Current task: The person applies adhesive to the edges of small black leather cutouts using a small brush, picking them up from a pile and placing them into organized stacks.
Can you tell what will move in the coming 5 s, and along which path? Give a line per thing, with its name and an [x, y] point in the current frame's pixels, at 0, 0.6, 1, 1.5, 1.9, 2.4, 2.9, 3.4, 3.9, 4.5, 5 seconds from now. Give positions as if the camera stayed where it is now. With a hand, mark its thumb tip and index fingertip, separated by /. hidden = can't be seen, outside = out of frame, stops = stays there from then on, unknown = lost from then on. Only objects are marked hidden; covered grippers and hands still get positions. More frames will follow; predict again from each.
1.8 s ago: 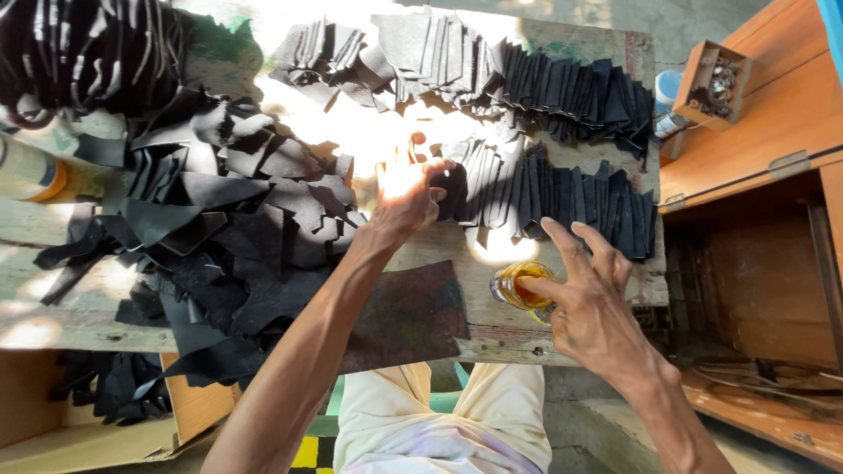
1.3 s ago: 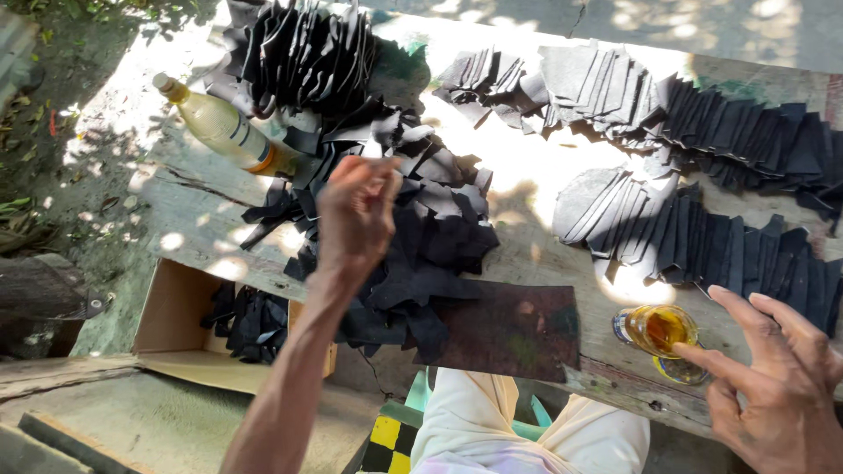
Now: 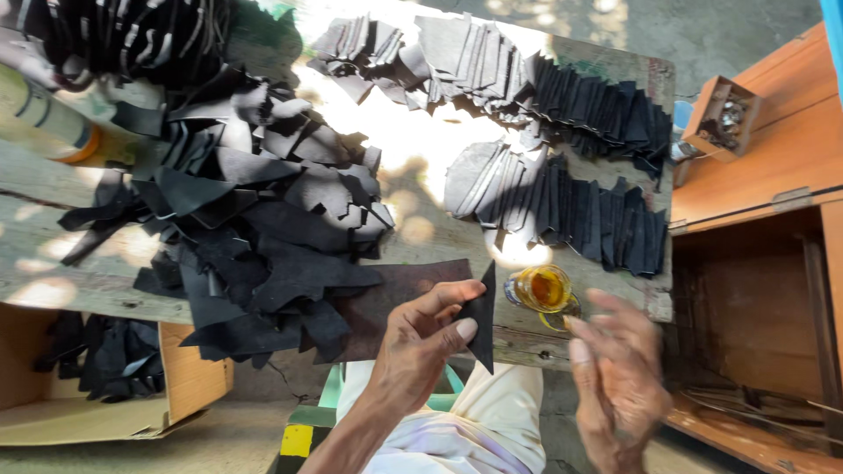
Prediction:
small thin glue brush: hidden [527, 295] [529, 296] [533, 312] [533, 343] [528, 357] [525, 349] hidden hidden [568, 235] hidden
small triangular black leather cutout: [479, 316] [500, 331] [502, 333] [501, 324] [493, 312] [485, 309] [481, 307] [460, 260] [476, 186] [449, 178] [449, 178]
left hand: [474, 329]/[479, 296] [500, 360]/[510, 302] [502, 362]/[514, 305] [507, 356]/[513, 291] [501, 342]/[502, 282] [494, 334]/[495, 277] [491, 334]/[490, 275] [462, 274]/[460, 226] [455, 184]/[470, 155] [230, 165]/[243, 151] [226, 104]/[206, 74]
right hand: [571, 348]/[568, 328] [532, 356]/[532, 304] [531, 349]/[536, 292] [529, 372]/[527, 317] [521, 383]/[519, 342] [522, 393]/[510, 346] [516, 401]/[508, 354] [569, 314]/[552, 293] [594, 320]/[562, 304] [569, 305]/[556, 294] [575, 307]/[561, 301]

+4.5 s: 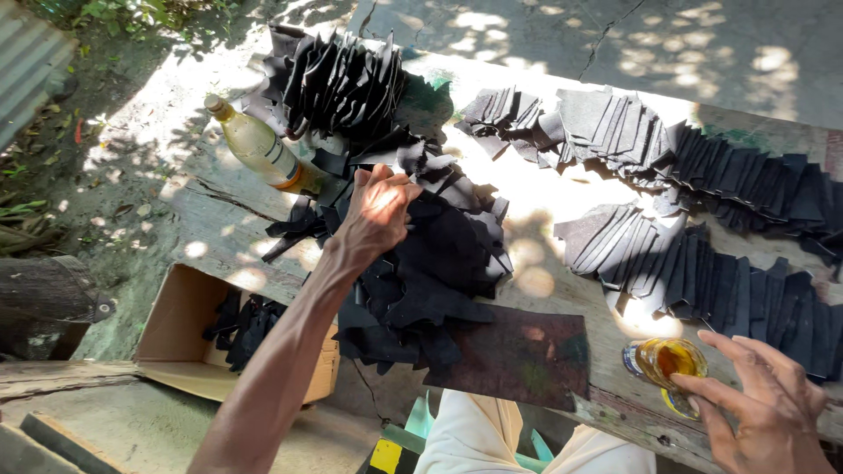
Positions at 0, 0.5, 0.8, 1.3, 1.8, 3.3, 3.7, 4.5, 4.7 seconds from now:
long curved black leather cutout: hidden [425, 170] [566, 327] [600, 353] [535, 363] [555, 382] [522, 364] [526, 355] [541, 352]
left hand: [397, 212]/[409, 203] [419, 171]/[409, 150] [549, 306]/[552, 286] [556, 360]/[537, 324] [524, 366]/[534, 347] [551, 375]/[550, 356] [518, 368]/[522, 338] [507, 367]/[517, 323] [518, 356]/[532, 320]
right hand: [701, 403]/[686, 387] [709, 404]/[691, 392] [670, 401]/[711, 335] [649, 367]/[715, 297] [629, 353]/[660, 287] [584, 360]/[627, 303] [536, 417]/[575, 370] [547, 421]/[572, 372] [562, 422]/[586, 369]

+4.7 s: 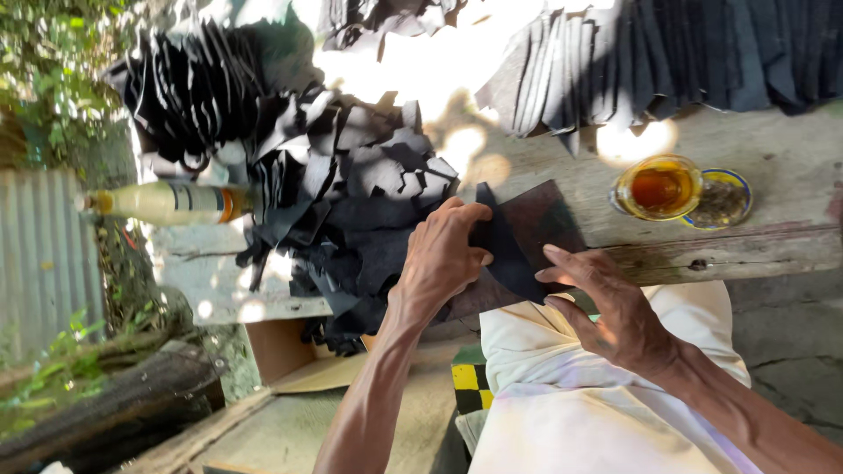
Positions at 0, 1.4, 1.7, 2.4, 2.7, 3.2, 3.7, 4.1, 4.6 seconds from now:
long curved black leather cutout: [504, 246] [501, 248] [502, 248] [503, 248] [502, 252] [502, 239] [435, 250] [448, 250] [359, 287]
left hand: [486, 258]/[487, 215] [486, 258]/[488, 210] [485, 260]/[488, 212] [492, 276]/[490, 229] [492, 299]/[488, 237] [480, 258]/[479, 245] [417, 242]/[415, 225] [432, 247]/[406, 211] [318, 275]/[312, 262]
right hand: [551, 306]/[551, 246] [540, 312]/[547, 253] [540, 312]/[547, 255] [539, 312]/[548, 255] [534, 317]/[546, 257] [545, 312]/[560, 246] [636, 259]/[629, 233] [700, 235]/[663, 224] [702, 212]/[659, 210]

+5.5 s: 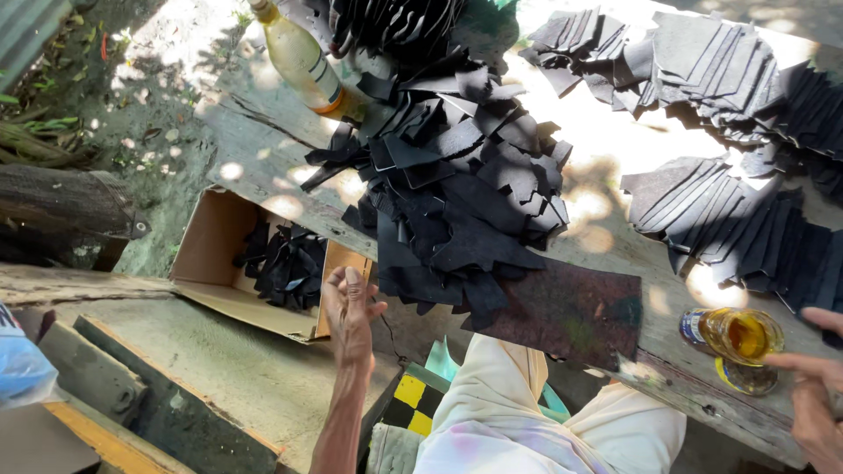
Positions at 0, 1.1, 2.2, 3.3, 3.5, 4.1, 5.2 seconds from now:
small thin glue brush: hidden hidden [673, 342] [680, 356] [664, 366] hidden hidden
broad tapered black leather cutout: hidden [614, 309] [653, 333] [652, 306] [640, 298] [639, 309] [679, 195]
left hand: [356, 273]/[359, 271] [577, 359]/[578, 327] [649, 390]/[644, 308] [654, 366]/[640, 279] [645, 352]/[630, 273] [641, 358]/[628, 281] [527, 207]/[519, 182]
right hand: [805, 376]/[785, 354] [633, 322]/[691, 265] [677, 385]/[676, 340] [648, 400]/[664, 353] [646, 410]/[658, 375] [665, 433]/[657, 374] [793, 412]/[765, 391]

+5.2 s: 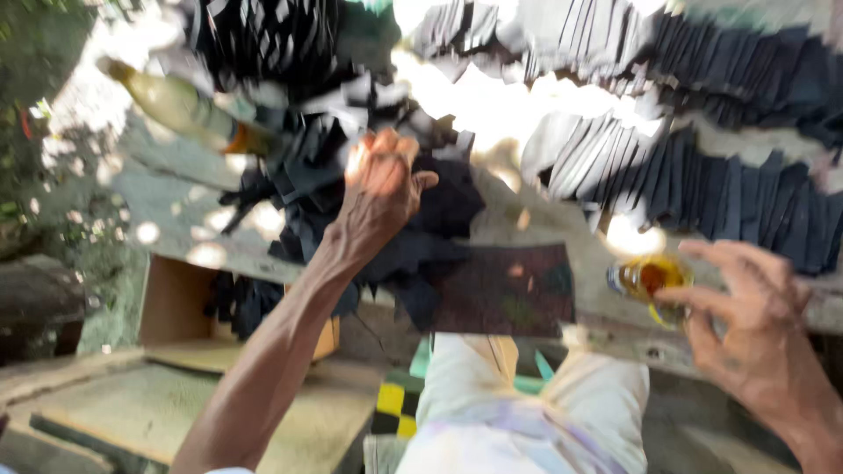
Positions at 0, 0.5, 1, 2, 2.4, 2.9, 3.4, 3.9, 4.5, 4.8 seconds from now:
small thin glue brush: hidden [700, 235] [667, 250] [593, 285] [586, 288] [647, 260] [700, 235] [698, 229] [694, 228] [688, 230]
small notched black leather cutout: hidden [391, 126] [545, 255] [559, 293] [556, 281] [560, 283] [543, 137] [522, 134] stops
left hand: [430, 176]/[416, 152] [386, 134]/[376, 127] [535, 255]/[516, 222] [561, 306]/[573, 263] [559, 294]/[565, 253] [561, 293]/[571, 254] [545, 132]/[550, 105] [444, 156]/[445, 126] [412, 187]/[425, 158] [382, 67]/[377, 64]
right hand: [695, 319]/[670, 305] [679, 314]/[667, 296] [599, 287]/[646, 221] [595, 321]/[601, 270] [588, 328]/[584, 291] [597, 328]/[589, 290] [695, 315]/[661, 296] [708, 308]/[676, 301] [686, 303]/[662, 291] [685, 300]/[658, 289]

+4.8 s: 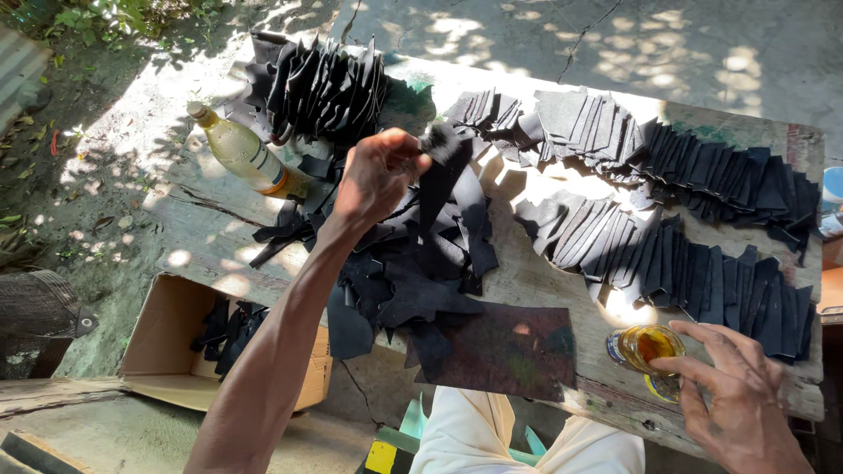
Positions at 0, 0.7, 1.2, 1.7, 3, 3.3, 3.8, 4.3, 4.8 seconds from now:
pointed wedge-shaped black leather cutout: [441, 165] [542, 349] [528, 331] [519, 331] [194, 291] hidden hidden hidden hidden
long leaf-shaped black leather cutout: [470, 204] [470, 204] [470, 204] [470, 204] [470, 204] [470, 204] [470, 204] [432, 149] [435, 154]
left hand: [424, 159]/[420, 156] [526, 342]/[515, 309] [513, 325]/[506, 284] [499, 324]/[506, 291] [170, 289]/[134, 290] [356, 216]/[352, 193] [447, 135]/[435, 146] [472, 191]/[467, 190] [491, 193]/[486, 193]
right hand: [688, 384]/[662, 371] [684, 393]/[658, 375] [680, 392]/[656, 374] [682, 393]/[655, 368] [672, 364]/[639, 348] [702, 385]/[668, 363] [702, 386]/[665, 367] [690, 380]/[655, 358] [685, 367]/[668, 353]

